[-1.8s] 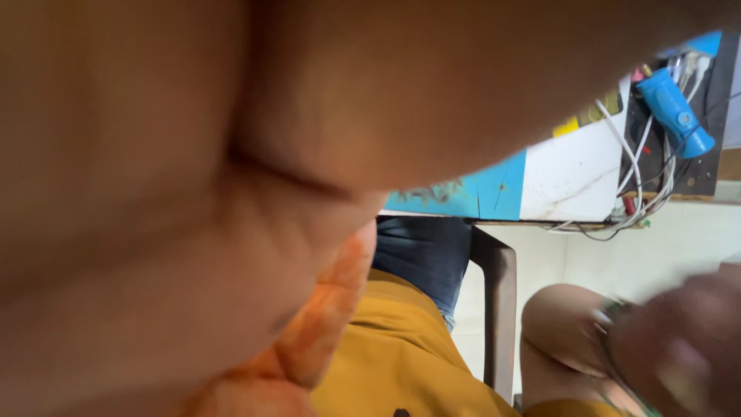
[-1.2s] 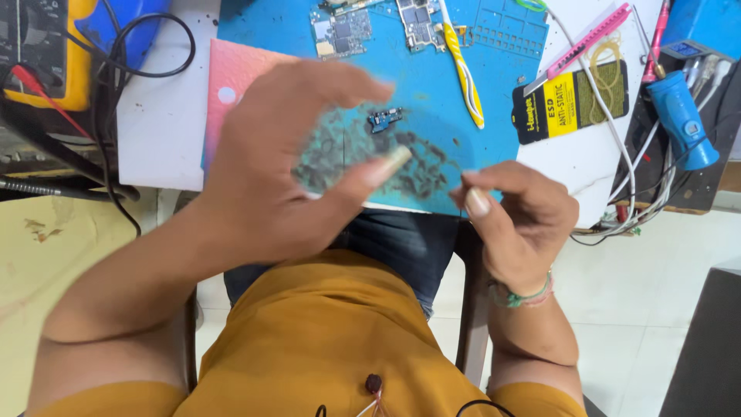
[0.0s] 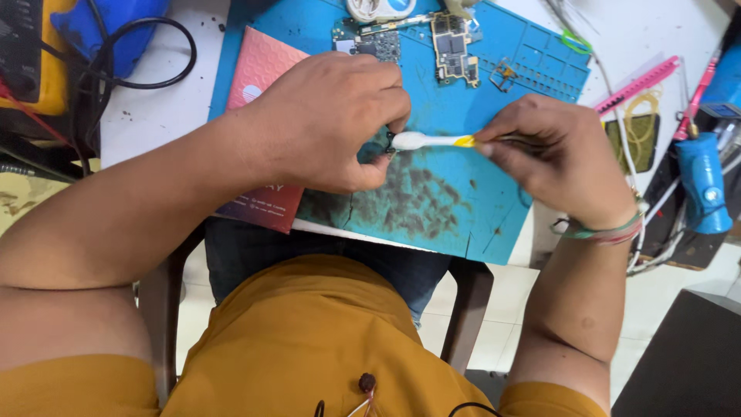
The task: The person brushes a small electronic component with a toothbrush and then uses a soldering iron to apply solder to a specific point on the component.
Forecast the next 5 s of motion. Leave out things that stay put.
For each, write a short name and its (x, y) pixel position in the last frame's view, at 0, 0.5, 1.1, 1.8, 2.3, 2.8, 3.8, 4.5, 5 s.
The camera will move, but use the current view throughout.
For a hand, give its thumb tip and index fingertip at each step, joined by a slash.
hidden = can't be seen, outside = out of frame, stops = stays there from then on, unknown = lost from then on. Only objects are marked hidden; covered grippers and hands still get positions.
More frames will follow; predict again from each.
yellow and white toothbrush: (480, 142) (470, 135) (475, 137) (527, 131) (526, 128) (519, 126) (477, 164) (539, 118) (539, 118)
small blue circuit board: (397, 141) (402, 137) (407, 138) (405, 142) (404, 141) (404, 143) (410, 141) (414, 152) (413, 152)
left hand: (381, 163)/(384, 130) (382, 167)/(381, 130) (383, 167)/(384, 130) (388, 174)/(387, 133) (392, 167)/(399, 125) (391, 164)/(403, 128) (396, 153)/(371, 146) (388, 163)/(382, 144) (416, 179)/(398, 129)
right hand: (491, 153)/(485, 142) (489, 155)/(479, 142) (490, 158)/(477, 146) (530, 140)/(526, 128) (530, 134)/(532, 125) (470, 122)/(471, 97) (458, 168)/(428, 138) (568, 112)/(575, 94) (688, 64)/(684, 61)

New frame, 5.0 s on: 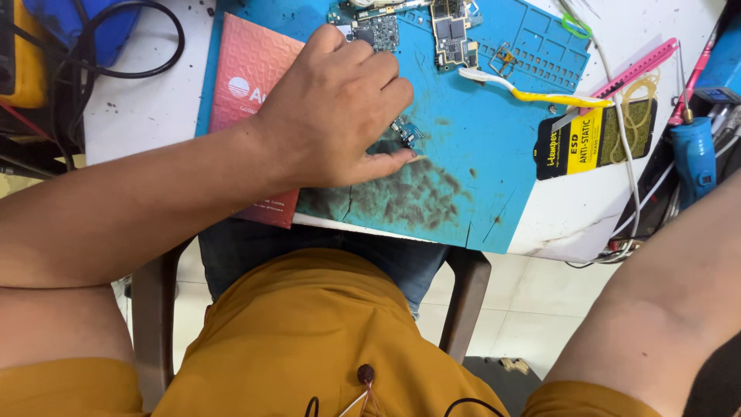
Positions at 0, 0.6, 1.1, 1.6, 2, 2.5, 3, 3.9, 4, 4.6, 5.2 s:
small blue circuit board: (404, 132) (394, 137) (402, 129) (402, 131) (402, 128) (415, 104) (363, 117) (374, 117) (373, 118) (371, 117) (362, 118)
green soldering iron: hidden (726, 75) (531, 158) (504, 182) (500, 179) (524, 140) (468, 167) (473, 167) (472, 165) (473, 165) (463, 162)
left hand: (408, 160)/(387, 107) (375, 158)/(408, 114) (377, 155)/(408, 101) (387, 152)/(400, 117) (388, 151)/(399, 116) (409, 126)/(423, 78) (350, 142)/(364, 98) (355, 142)/(372, 98) (355, 142)/(371, 98) (357, 140)/(372, 96) (347, 138)/(356, 103)
right hand: (695, 33)/(690, 30) outside/(692, 95) (503, 145)/(511, 145) (476, 170)/(490, 165) (473, 169)/(486, 163) (498, 140)/(505, 138) (441, 159)/(454, 149) (445, 155)/(458, 150) (444, 155)/(457, 151) (444, 153)/(455, 149) (436, 150)/(450, 145)

